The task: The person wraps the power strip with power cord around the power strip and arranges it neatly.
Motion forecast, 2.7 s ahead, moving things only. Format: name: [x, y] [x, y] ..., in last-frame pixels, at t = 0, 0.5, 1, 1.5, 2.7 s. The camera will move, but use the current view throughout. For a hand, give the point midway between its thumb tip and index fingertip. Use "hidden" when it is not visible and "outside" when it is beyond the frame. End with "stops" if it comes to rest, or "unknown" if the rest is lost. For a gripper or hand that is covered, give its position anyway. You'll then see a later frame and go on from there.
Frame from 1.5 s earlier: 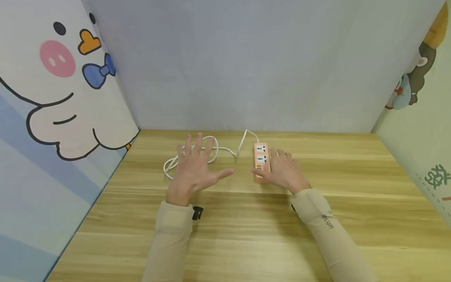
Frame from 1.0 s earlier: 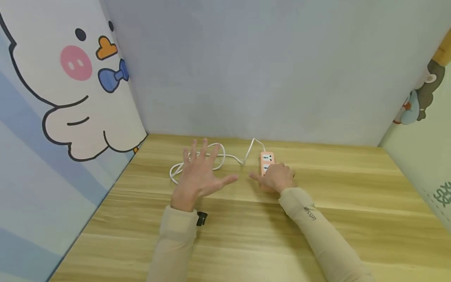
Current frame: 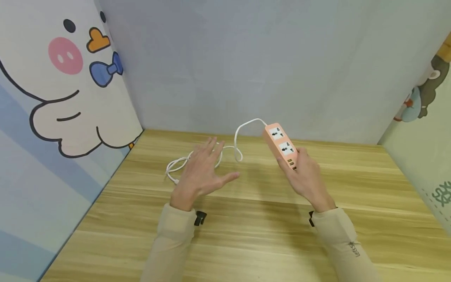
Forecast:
pink power strip with white cord: [283, 146] [298, 149] [299, 158] [287, 192] [261, 232]
left hand: [227, 156] [234, 160] [250, 184] [242, 175] [227, 145]
right hand: [280, 153] [292, 156] [293, 165] [286, 193] [265, 235]

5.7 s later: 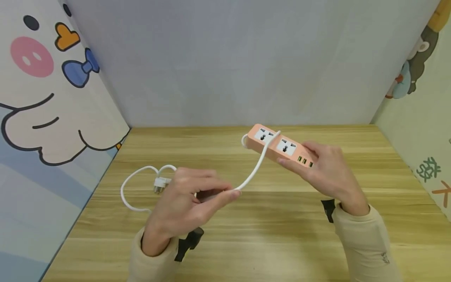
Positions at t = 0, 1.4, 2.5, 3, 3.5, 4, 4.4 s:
pink power strip with white cord: [284, 149] [289, 145] [280, 160] [273, 172] [270, 182] [266, 188] [265, 190]
left hand: [233, 195] [231, 190] [227, 178] [219, 168] [217, 167] [217, 164] [218, 162]
right hand: [280, 158] [285, 153] [275, 166] [270, 177] [268, 187] [265, 195] [262, 196]

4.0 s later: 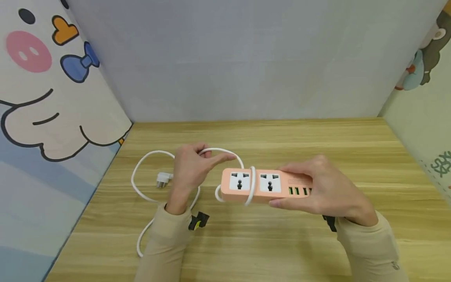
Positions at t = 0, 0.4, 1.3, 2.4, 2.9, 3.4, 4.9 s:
pink power strip with white cord: [269, 185] [268, 187] [259, 191] [262, 173] [263, 165] [265, 158] [277, 145]
left hand: [218, 160] [220, 158] [225, 160] [236, 168] [236, 171] [241, 167] [248, 166]
right hand: [267, 193] [265, 193] [260, 196] [263, 183] [260, 173] [262, 165] [275, 152]

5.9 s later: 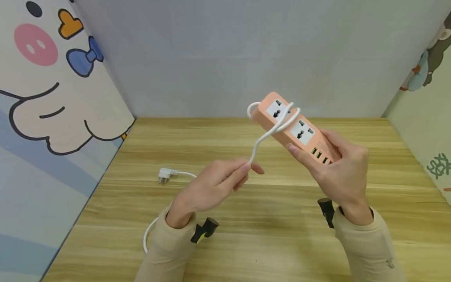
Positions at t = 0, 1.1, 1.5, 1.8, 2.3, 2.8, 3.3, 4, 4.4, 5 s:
pink power strip with white cord: [299, 134] [306, 140] [291, 155] [284, 167] [279, 180] [277, 185] [276, 188] [274, 193] [271, 194] [269, 195]
left hand: [251, 170] [242, 166] [231, 163] [228, 158] [226, 162] [227, 162] [227, 162] [229, 163] [231, 163] [233, 166]
right hand: [294, 140] [299, 148] [287, 163] [281, 171] [276, 183] [272, 189] [271, 192] [270, 198] stops

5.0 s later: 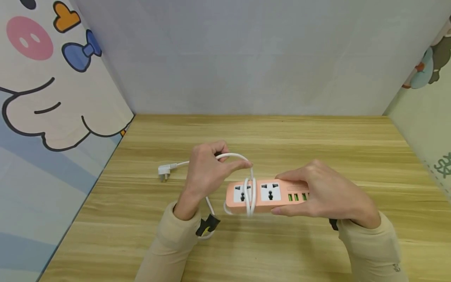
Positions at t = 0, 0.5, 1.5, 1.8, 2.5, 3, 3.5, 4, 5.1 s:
pink power strip with white cord: [270, 194] [268, 194] [267, 190] [267, 190] [268, 180] [270, 173] [271, 169] [272, 165] [281, 150]
left hand: [233, 164] [234, 166] [236, 168] [236, 167] [240, 166] [244, 167] [244, 170] [243, 171] [248, 172]
right hand: [268, 199] [268, 201] [267, 196] [268, 196] [269, 190] [268, 182] [269, 176] [268, 171] [277, 154]

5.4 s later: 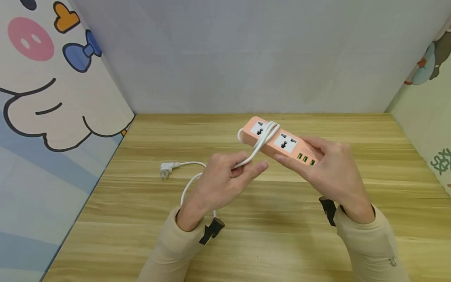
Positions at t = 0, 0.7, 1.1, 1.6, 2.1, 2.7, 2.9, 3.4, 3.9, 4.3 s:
pink power strip with white cord: [283, 146] [286, 141] [289, 138] [294, 136] [298, 137] [300, 139] [300, 139] [300, 144] [294, 151] [286, 159]
left hand: [251, 171] [246, 164] [247, 165] [241, 165] [240, 171] [244, 175] [244, 177] [242, 167] [233, 161] [236, 157]
right hand: [278, 151] [282, 147] [285, 146] [288, 142] [293, 142] [295, 144] [295, 145] [295, 149] [290, 157] [283, 162]

